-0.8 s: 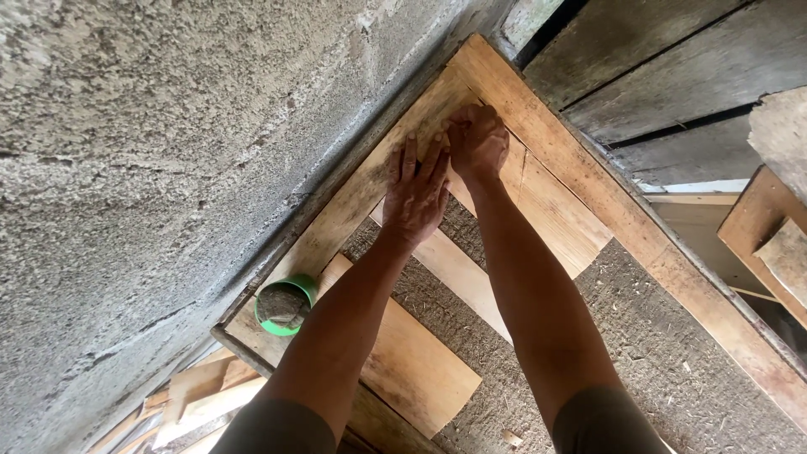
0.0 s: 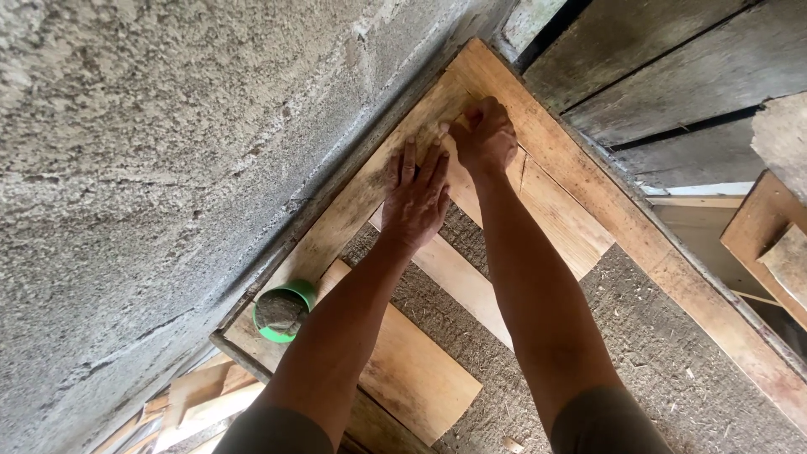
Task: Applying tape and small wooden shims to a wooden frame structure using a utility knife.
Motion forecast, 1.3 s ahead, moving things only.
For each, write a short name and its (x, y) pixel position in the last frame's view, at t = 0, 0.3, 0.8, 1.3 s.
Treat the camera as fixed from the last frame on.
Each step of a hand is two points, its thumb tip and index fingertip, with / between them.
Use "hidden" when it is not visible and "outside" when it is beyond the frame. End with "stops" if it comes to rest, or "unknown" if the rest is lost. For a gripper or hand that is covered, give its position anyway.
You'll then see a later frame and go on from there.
right hand: (442, 127)/(472, 119) (446, 121)/(477, 112) (440, 130)/(471, 118) (443, 150)/(470, 118)

